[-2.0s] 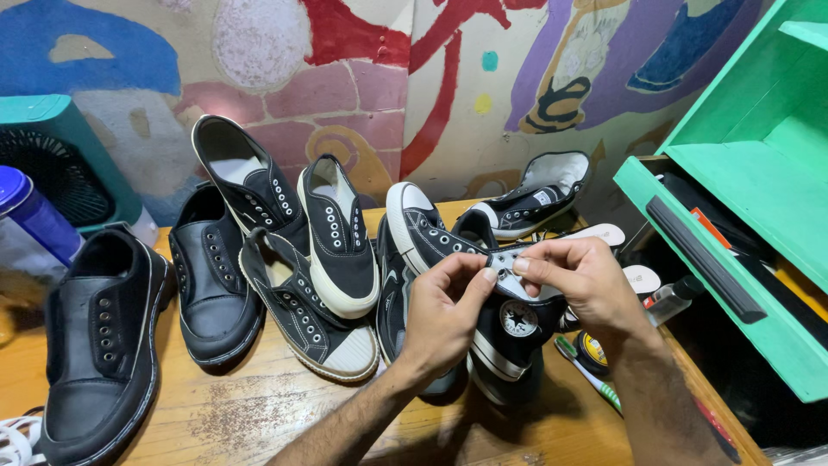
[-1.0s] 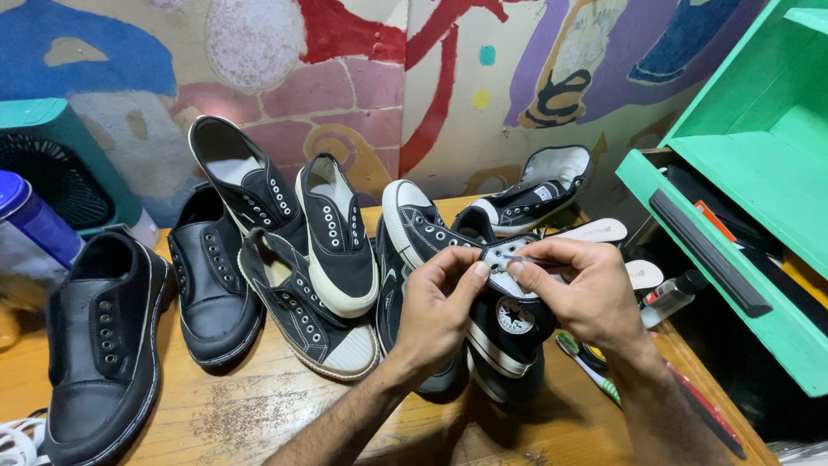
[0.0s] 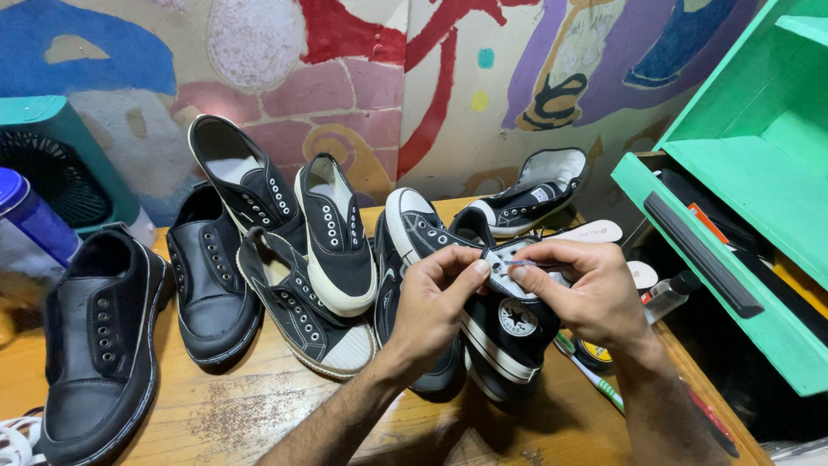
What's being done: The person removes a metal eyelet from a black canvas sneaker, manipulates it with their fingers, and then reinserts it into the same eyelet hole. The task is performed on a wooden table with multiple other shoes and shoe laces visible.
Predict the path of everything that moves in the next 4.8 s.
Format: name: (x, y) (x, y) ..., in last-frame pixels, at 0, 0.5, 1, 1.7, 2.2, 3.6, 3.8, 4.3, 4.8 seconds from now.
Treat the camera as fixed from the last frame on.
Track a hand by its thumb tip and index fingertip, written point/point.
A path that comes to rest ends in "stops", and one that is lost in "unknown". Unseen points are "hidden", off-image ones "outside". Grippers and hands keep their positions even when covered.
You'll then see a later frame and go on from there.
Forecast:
black canvas high-top sneaker: (495, 309) (495, 311) (495, 310) (492, 310) (494, 311) (459, 398) outside outside outside
small metal tool: (520, 263) (520, 263) (521, 262) (517, 260) (517, 266) (459, 327) (395, 370) (235, 402) (160, 400)
left hand: (486, 269)/(492, 267) (485, 268)/(493, 268) (485, 265)/(494, 265) (482, 266)/(489, 263) (484, 269)/(491, 266) (407, 309)/(419, 309) (344, 355)/(357, 365) (192, 421)/(206, 433) (143, 399)/(163, 402)
right hand: (518, 277)/(514, 264) (518, 273)/(510, 262) (519, 275)/(514, 262) (514, 273)/(512, 258) (514, 274)/(510, 259) (461, 347)/(450, 327) (392, 387)/(382, 373) (230, 414)/(246, 403) (151, 407)/(178, 396)

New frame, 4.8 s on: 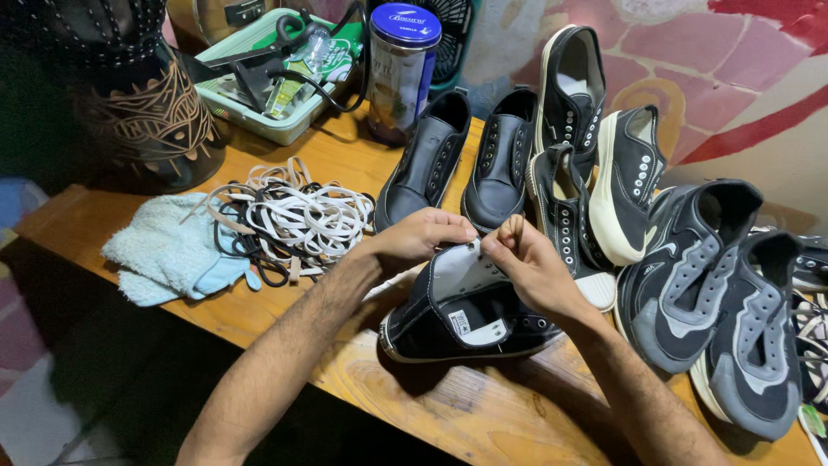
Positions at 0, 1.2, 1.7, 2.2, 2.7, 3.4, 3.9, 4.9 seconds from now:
black canvas high-top sneaker: (463, 317) (466, 298) (460, 297) (459, 296) (459, 296) (458, 294) (459, 296) (461, 300)
right hand: (487, 242)/(504, 246) (497, 228)/(492, 231) (475, 237)/(475, 224) (475, 234)/(479, 224) (476, 232)/(481, 225) (479, 228)/(484, 225) (483, 228)/(475, 229) (483, 248)/(479, 245)

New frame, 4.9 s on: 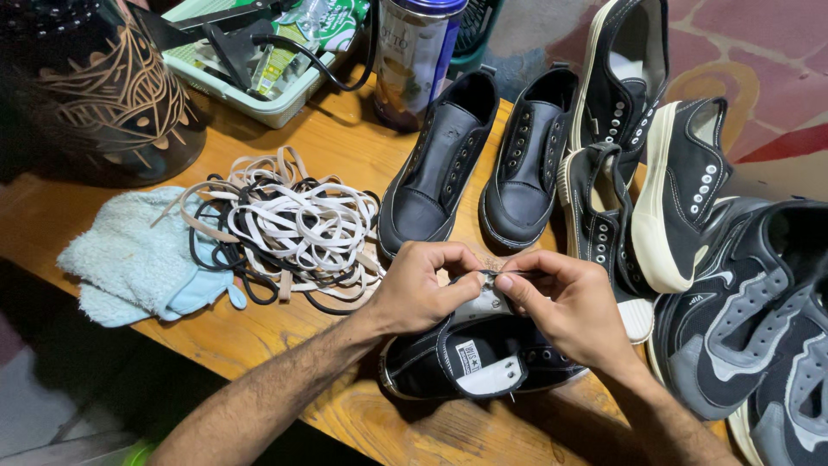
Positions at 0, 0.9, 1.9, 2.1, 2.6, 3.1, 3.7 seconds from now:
left hand: (480, 282)/(479, 278) (474, 270)/(478, 270) (474, 271)/(474, 270) (473, 268)/(475, 270) (465, 263)/(470, 270) stops

